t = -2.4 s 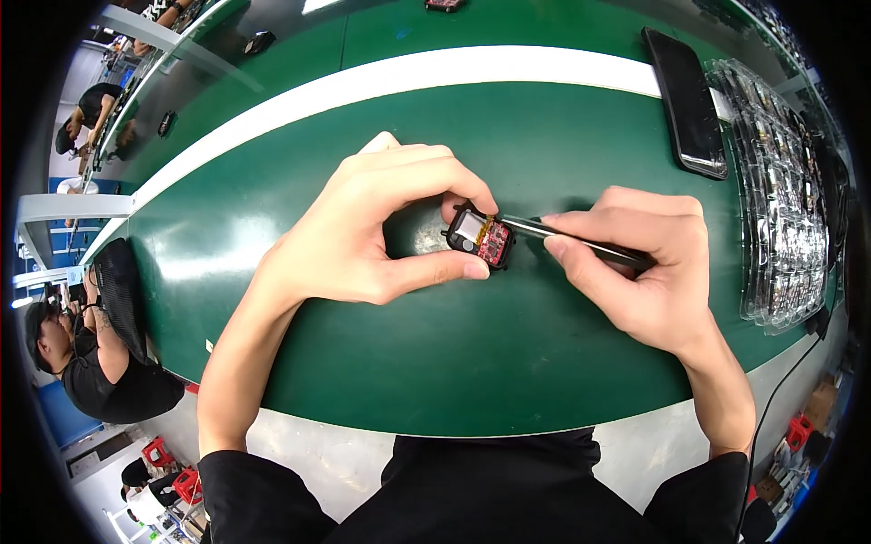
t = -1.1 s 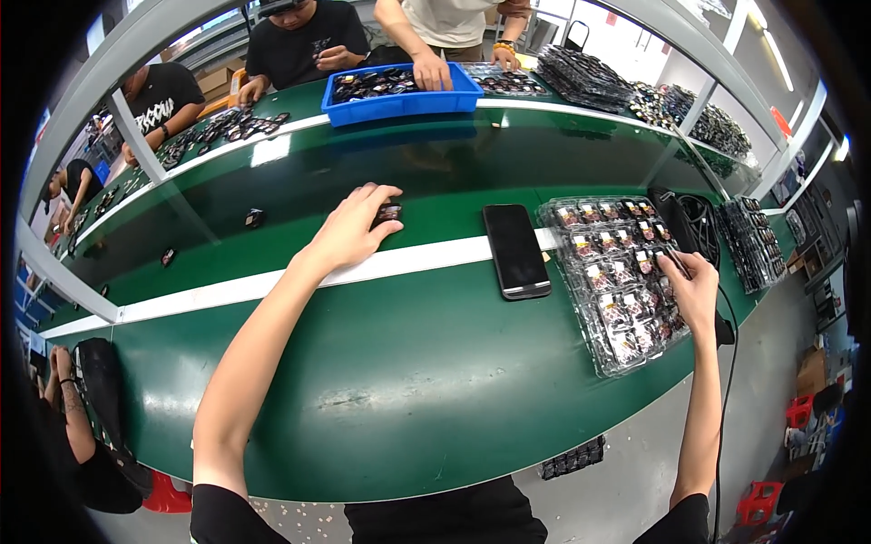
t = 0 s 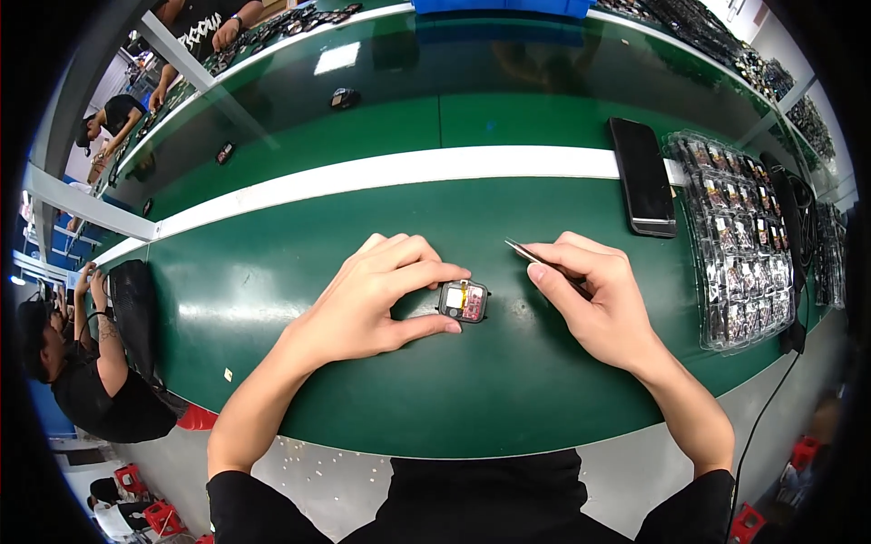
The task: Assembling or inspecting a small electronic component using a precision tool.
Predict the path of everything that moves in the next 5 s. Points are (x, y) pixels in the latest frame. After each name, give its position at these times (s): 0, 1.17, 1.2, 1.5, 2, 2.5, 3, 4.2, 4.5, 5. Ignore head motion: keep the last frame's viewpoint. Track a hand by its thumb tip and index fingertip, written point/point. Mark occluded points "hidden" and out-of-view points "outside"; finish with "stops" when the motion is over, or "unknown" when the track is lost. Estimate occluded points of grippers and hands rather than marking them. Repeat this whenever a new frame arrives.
metal tweezers: (548, 268) (524, 302) (525, 302) (522, 302) (524, 304) (526, 308) (526, 313) (506, 292) (686, 252) (789, 276)
black watch case with red circuit board: (464, 302) (469, 301) (470, 301) (472, 296) (464, 306) (464, 309) (466, 312) (493, 309) (675, 256) (787, 279)
black watch case with red circuit board: (344, 98) (344, 98) (344, 98) (344, 98) (344, 98) (344, 98) (344, 98) (344, 98) (344, 98) (408, 119)
left hand: (446, 337)/(464, 275) (453, 335)/(474, 270) (455, 335)/(474, 269) (455, 331)/(467, 273) (444, 341)/(463, 282) (448, 339)/(466, 287) (449, 339)/(462, 292) (442, 327)/(481, 258) (453, 167)/(466, 127) (462, 93)/(480, 75)
right hand: (532, 271)/(521, 250) (518, 302)/(512, 292) (518, 302)/(512, 292) (518, 303)/(512, 284) (515, 302)/(510, 294) (517, 307)/(512, 301) (517, 312)/(512, 304) (493, 329)/(503, 289) (658, 277)/(677, 247) (779, 275)/(784, 274)

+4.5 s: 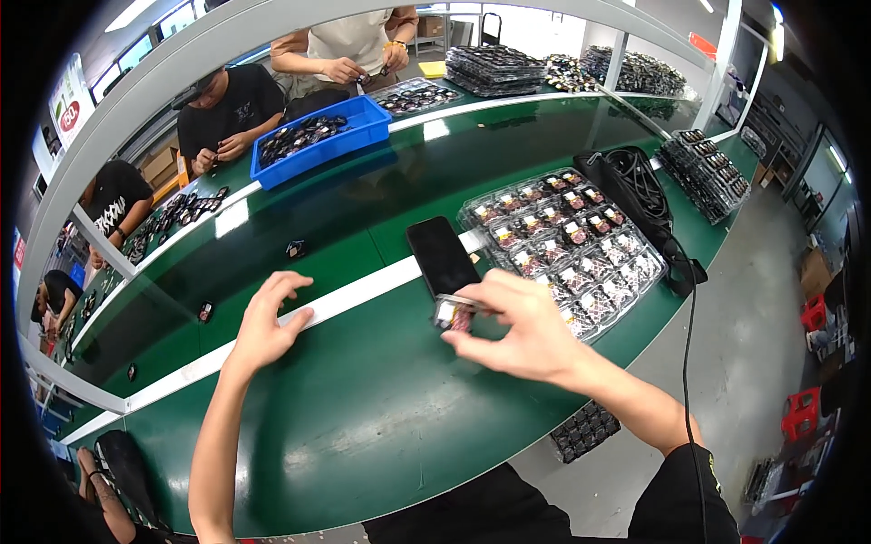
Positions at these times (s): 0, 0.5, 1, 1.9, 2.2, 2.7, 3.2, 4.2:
metal tweezers: (471, 305) (645, 235) (583, 271) (360, 359) (375, 383) (369, 385) stops
black watch case with red circuit board: (453, 316) (639, 240) hidden hidden hidden hidden hidden hidden
black watch case with red circuit board: (295, 249) (300, 272) (307, 300) (332, 390) (337, 399) (335, 399) (334, 394) (329, 404)
left hand: (310, 317)/(309, 285) (306, 254)/(314, 233) (301, 300)/(307, 285) (342, 416)/(330, 373) (344, 426)/(334, 383) (341, 425)/(333, 383) (342, 420)/(329, 383) (335, 428)/(331, 388)
right hand: (455, 334)/(461, 306) (631, 243)/(640, 236) (555, 271)/(554, 265) (360, 364)/(352, 359) (371, 385)/(368, 383) (365, 387)/(362, 385) (365, 387)/(353, 378) (363, 392)/(356, 388)

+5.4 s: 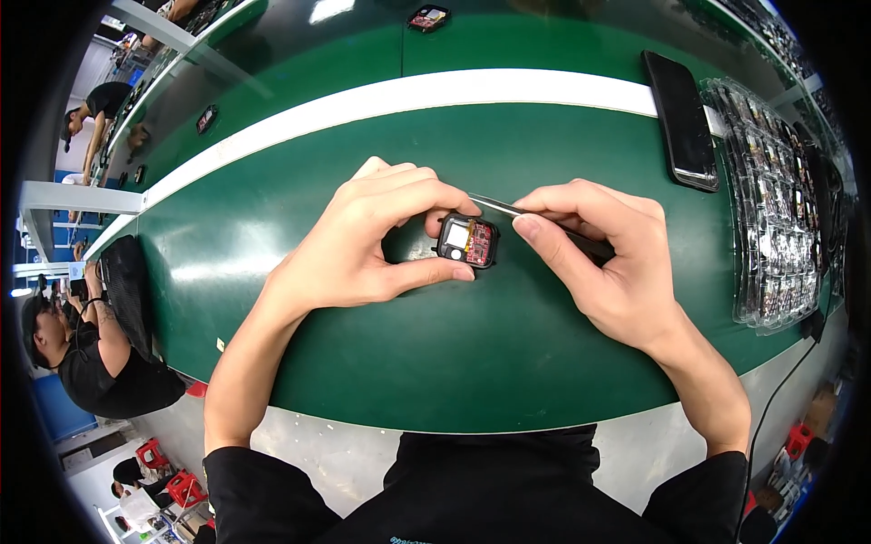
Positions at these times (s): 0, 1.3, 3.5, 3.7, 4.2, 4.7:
metal tweezers: (531, 218) (816, 280) (567, 251) (567, 252) (562, 248) (559, 247)
black watch case with red circuit board: (467, 241) (810, 288) hidden hidden hidden hidden
black watch case with red circuit board: (429, 18) (468, 13) (503, 246) (501, 242) (505, 242) (509, 240)
left hand: (455, 281)/(473, 213) (458, 37)/(471, 4) (471, 281)/(490, 221) (471, 279)/(490, 217) (469, 278)/(490, 217) (462, 277)/(484, 212)
right hand: (525, 227)/(523, 215) (800, 266)/(812, 262) (560, 254)/(551, 236) (559, 252)/(551, 235) (554, 248)/(545, 231) (549, 246)/(539, 226)

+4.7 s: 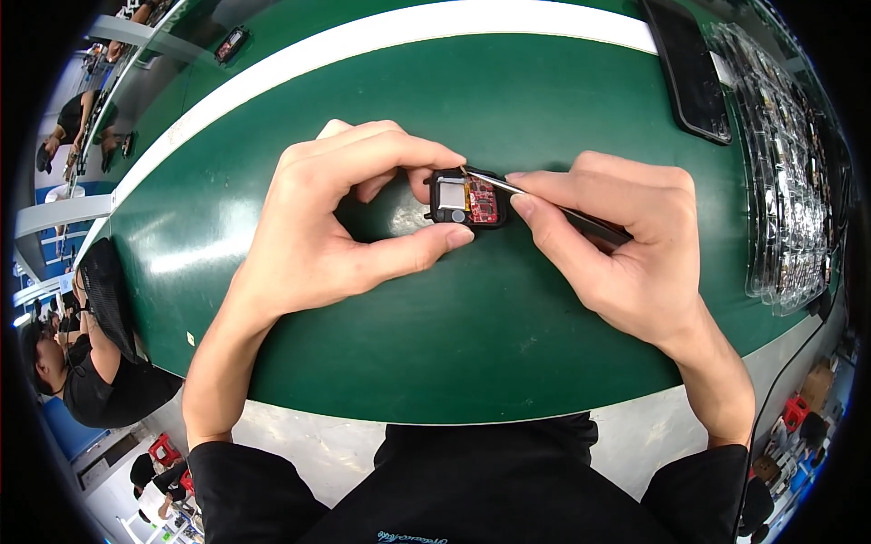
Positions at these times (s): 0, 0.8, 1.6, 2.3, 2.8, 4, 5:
metal tweezers: (544, 204) (548, 205) (548, 202) (548, 206) (542, 211) (547, 222) (545, 226)
black watch case with red circuit board: (467, 199) (471, 196) (461, 203) (464, 203) (462, 207) (451, 223) (454, 219)
left hand: (430, 244)/(450, 165) (435, 240)/(454, 157) (427, 245)/(455, 167) (429, 246)/(458, 169) (426, 251)/(457, 175) (423, 259)/(452, 196) (420, 254)/(455, 193)
right hand: (532, 204)/(518, 179) (534, 208)/(521, 183) (543, 207)/(537, 203) (542, 207)/(529, 177) (533, 209)/(517, 184) (535, 225)/(519, 204) (534, 226)/(522, 210)

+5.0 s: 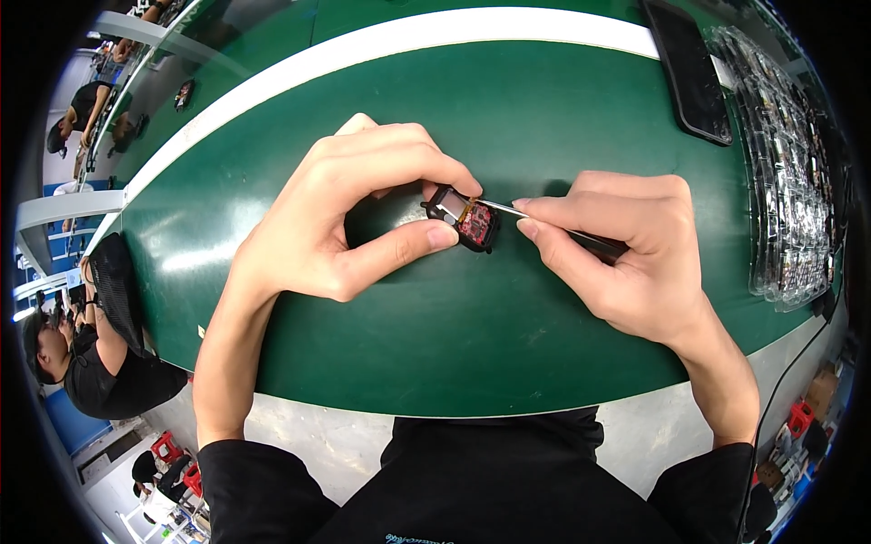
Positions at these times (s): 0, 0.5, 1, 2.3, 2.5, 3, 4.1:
metal tweezers: (550, 224) (551, 196) (514, 221) (772, 201) (661, 155) (531, 171) (535, 194)
black watch case with red circuit board: outside outside outside (473, 139) (426, 151) (439, 180) (449, 194)
left hand: (430, 251)/(464, 192) (453, 253)/(481, 185) (433, 253)/(468, 157) (501, 157)/(511, 121) (465, 181)/(458, 118) (413, 214)/(430, 144) (422, 235)/(445, 158)
right hand: (539, 224)/(527, 208) (536, 208)/(531, 179) (483, 253)/(495, 188) (760, 210)/(760, 164) (647, 176)/(632, 132) (511, 180)/(491, 161) (525, 197)/(512, 179)

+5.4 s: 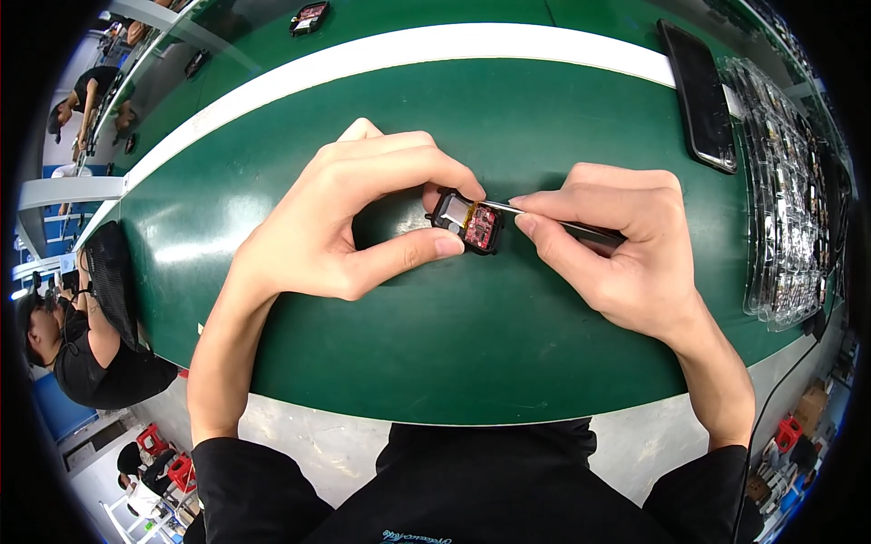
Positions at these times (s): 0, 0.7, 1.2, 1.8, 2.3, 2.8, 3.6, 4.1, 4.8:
metal tweezers: (551, 222) (551, 223) (533, 198) (632, 223) (817, 305) (820, 283) (569, 183) (565, 183) (562, 186)
black watch case with red circuit board: (465, 220) (467, 219) (471, 215) (606, 235) (811, 288) hidden hidden hidden hidden
black watch case with red circuit board: (309, 18) (309, 18) (309, 18) (309, 18) outside (513, 155) (483, 171) stops
left hand: (436, 255)/(466, 197) (440, 254)/(472, 195) (443, 265)/(479, 175) (386, 102)/(387, 61) (375, 15)/outside (445, 178)/(489, 117) (469, 216)/(500, 149) (469, 223)/(503, 143) (464, 217)/(495, 147)
right hand: (535, 222)/(522, 205) (543, 221)/(530, 207) (509, 245)/(517, 184) (597, 275)/(633, 216) (805, 293)/(819, 291) (814, 263)/(815, 248) (557, 187)/(548, 167) (551, 184)/(544, 166) (552, 184)/(543, 157)

